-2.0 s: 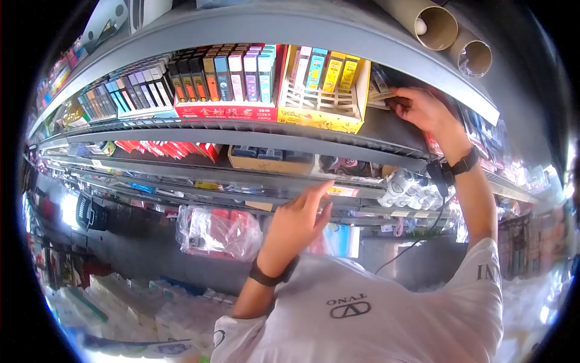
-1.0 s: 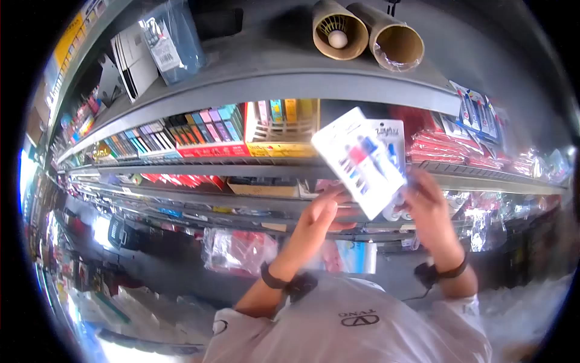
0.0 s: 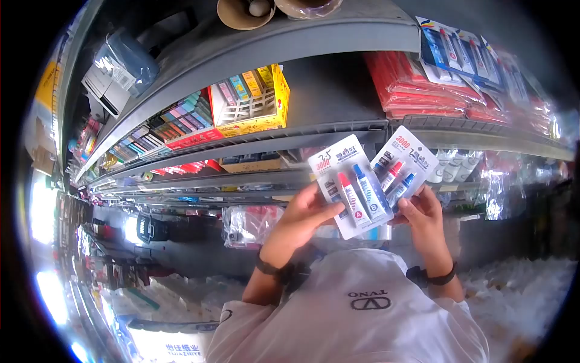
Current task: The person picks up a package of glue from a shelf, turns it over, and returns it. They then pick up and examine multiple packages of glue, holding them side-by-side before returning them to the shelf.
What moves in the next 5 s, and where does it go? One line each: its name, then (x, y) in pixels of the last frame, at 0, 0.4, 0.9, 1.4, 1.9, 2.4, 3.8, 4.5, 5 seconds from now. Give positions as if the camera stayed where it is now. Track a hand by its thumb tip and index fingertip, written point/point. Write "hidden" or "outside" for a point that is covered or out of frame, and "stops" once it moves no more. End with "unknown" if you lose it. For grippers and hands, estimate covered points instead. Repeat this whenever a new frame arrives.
white two-tube glue pack: (351, 187) (324, 189) (327, 190) (317, 169) (306, 174) (276, 193) (267, 202) (333, 200) (346, 195)
white two-tube glue pack: (401, 170) (407, 175) (370, 185) (351, 174) (408, 173) (445, 170) (443, 176) (421, 184) (410, 169)
left hand: (341, 205)/(341, 182) (311, 195)/(314, 185) (336, 214)/(335, 191) (345, 200)/(338, 174) (300, 170)/(314, 164) (273, 174)/(311, 171) (265, 182)/(291, 197) (312, 190)/(322, 183) (336, 210)/(335, 189)
right hand: (404, 199)/(403, 195) (428, 191)/(424, 194) (402, 185)/(401, 181) (361, 211)/(375, 163) (436, 205)/(398, 167) (472, 185)/(430, 165) (470, 190)/(428, 169) (423, 222)/(424, 171) (404, 209)/(431, 159)

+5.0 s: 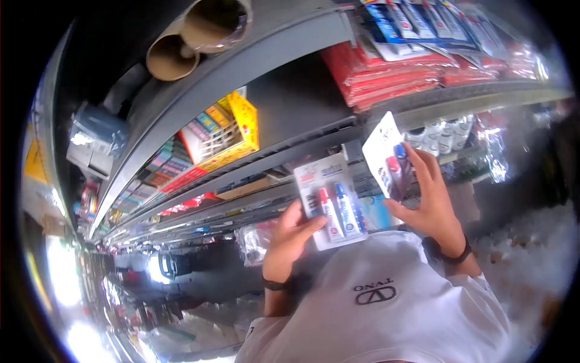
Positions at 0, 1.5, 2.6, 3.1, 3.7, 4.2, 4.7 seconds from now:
white two-tube glue pack: (332, 201) (275, 201) (234, 199) (228, 205) (252, 225) (245, 193) (223, 205)
white two-tube glue pack: (389, 161) (268, 220) (242, 229) (234, 235) (239, 224) (243, 223) (232, 234)
white two-tube glue pack: hidden hidden (221, 116) (221, 116) (221, 116) (222, 118) (236, 107)
yellow display box: (218, 131) (218, 131) (268, 104) (280, 94) (289, 88) (282, 94) (282, 94)
left hand: (324, 219)/(320, 198) (261, 227)/(260, 212) (237, 232)/(240, 218) (229, 237)/(232, 221) (230, 229)/(235, 216) (236, 224)/(238, 208) (226, 234)/(231, 222)
right hand: (392, 204)/(409, 145) (272, 158)/(285, 156) (300, 105)/(292, 94) (314, 99)/(309, 86) (318, 68)/(320, 63) (230, 125)/(233, 118) (245, 123)/(249, 121)

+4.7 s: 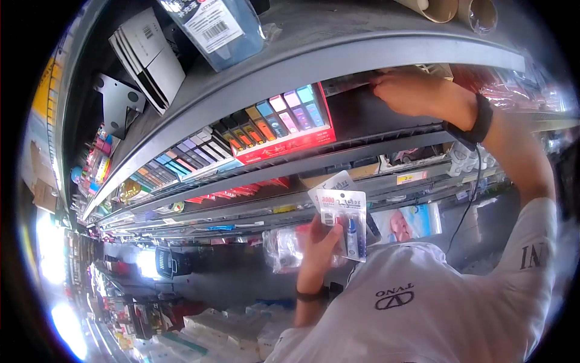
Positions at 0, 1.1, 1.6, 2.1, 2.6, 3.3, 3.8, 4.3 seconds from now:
white two-tube glue pack: (333, 187) (374, 220) (422, 183) (467, 165) (441, 145) (437, 131) hidden hidden
white two-tube glue pack: (343, 224) (370, 235) (424, 207) (461, 185) (438, 177) hidden hidden hidden
white two-tube glue pack: (350, 83) (422, 192) (453, 169) (471, 161) (486, 153) (433, 172) (358, 192) (350, 196)
yellow display box: (435, 71) (435, 71) (435, 71) (435, 71) (435, 71) (435, 71) (415, 81) (415, 79)
left hand: (338, 224)/(337, 210) (372, 232)/(370, 211) (429, 213)/(416, 193) (460, 189)/(453, 173) (434, 179)/(430, 169) (455, 187)/(441, 175) (382, 215)/(363, 199) (368, 221)/(351, 206)
right hand: (392, 97)/(391, 97) (458, 173)/(462, 156) (493, 161)/(499, 140) (500, 169)/(498, 166) (515, 153)/(512, 154) (483, 165)/(479, 160) (466, 94)/(460, 78) (460, 91)/(450, 88)

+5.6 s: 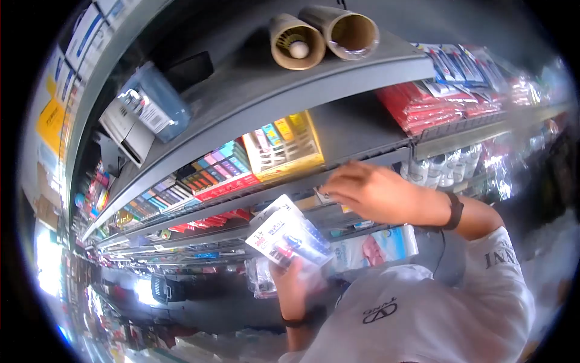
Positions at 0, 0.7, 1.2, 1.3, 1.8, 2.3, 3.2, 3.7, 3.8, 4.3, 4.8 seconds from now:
white two-tube glue pack: (272, 209) (387, 142) (367, 164) (352, 164) (347, 158) (335, 162) (318, 170) (309, 177) (309, 178) (306, 183) (311, 198)
white two-tube glue pack: (295, 211) (403, 142) (383, 161) (383, 166) (382, 169) (374, 169) (362, 170) (352, 174) (351, 173) (348, 178) (368, 174)
white two-tube glue pack: (290, 240) (408, 175) (412, 166) (421, 156) (429, 146) (427, 147) (411, 150) (407, 150) (406, 150) (403, 158) (348, 199)
left hand: (296, 257)/(283, 242) (416, 195)/(393, 170) (395, 196)/(375, 171) (384, 190)/(370, 170) (373, 190)/(360, 169) (365, 191)/(352, 172) (350, 196)/(334, 181) (341, 199)/(328, 183) (340, 199)/(326, 184) (337, 206)/(321, 189) (354, 228)/(325, 205)
right hand: (345, 202)/(330, 185) (414, 208)/(422, 187) (430, 188)/(430, 181) (438, 180)/(437, 172) (446, 172)/(445, 165) (442, 172)/(443, 165) (433, 174)/(433, 165) (426, 176)/(427, 165) (426, 176)/(427, 164) (419, 185)/(421, 170) (370, 223)/(377, 207)

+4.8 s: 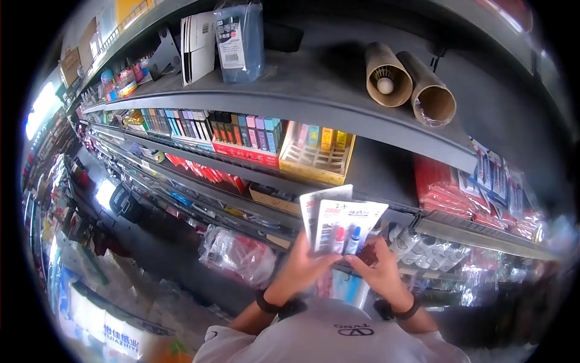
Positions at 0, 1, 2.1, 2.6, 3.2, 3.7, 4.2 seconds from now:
white two-tube glue pack: (315, 209) (216, 196) (225, 197) (232, 195) (237, 196) (238, 196) (254, 185)
white two-tube glue pack: (373, 218) (264, 206) (275, 216) (282, 216) (284, 221) (288, 220) (306, 213)
white two-tube glue pack: (344, 228) (238, 212) (246, 219) (252, 218) (255, 221) (258, 223) (273, 213)
yellow display box: (317, 152) (318, 152) (317, 139) (317, 136) (319, 128) (317, 129) (328, 132)
left hand: (335, 255)/(323, 221) (240, 232)/(232, 209) (248, 241)/(239, 218) (255, 242)/(243, 216) (257, 245)/(244, 219) (259, 245)/(247, 217) (274, 238)/(265, 210)
right hand: (351, 259)/(364, 249) (323, 170)/(325, 167) (331, 147)/(331, 141) (330, 135)/(332, 131) (328, 116)/(331, 112) (330, 129)/(332, 125) (342, 192)/(353, 193)

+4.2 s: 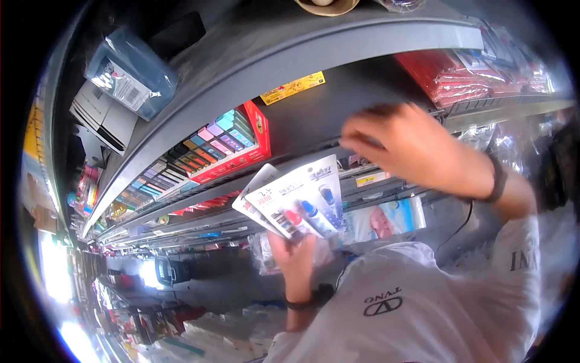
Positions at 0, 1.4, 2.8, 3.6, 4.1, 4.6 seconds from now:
white two-tube glue pack: (254, 192) (353, 140) (240, 205) (230, 218) stops
white two-tube glue pack: (324, 184) (424, 123) (269, 211) (256, 223) (255, 219) (250, 218)
white two-tube glue pack: (292, 207) (404, 152) (268, 236) (256, 247) (255, 243) (250, 242)
left hand: (310, 231)/(282, 208) (395, 175)/(386, 160) (294, 245)/(274, 220) (278, 254)/(260, 232) (275, 249)/(262, 231) (270, 249)/(259, 229)
right hand: (353, 147)/(364, 138) (442, 172)/(445, 157) (303, 133)/(299, 125) (240, 152)/(242, 138) (245, 164)/(251, 150) (236, 162)/(240, 142)

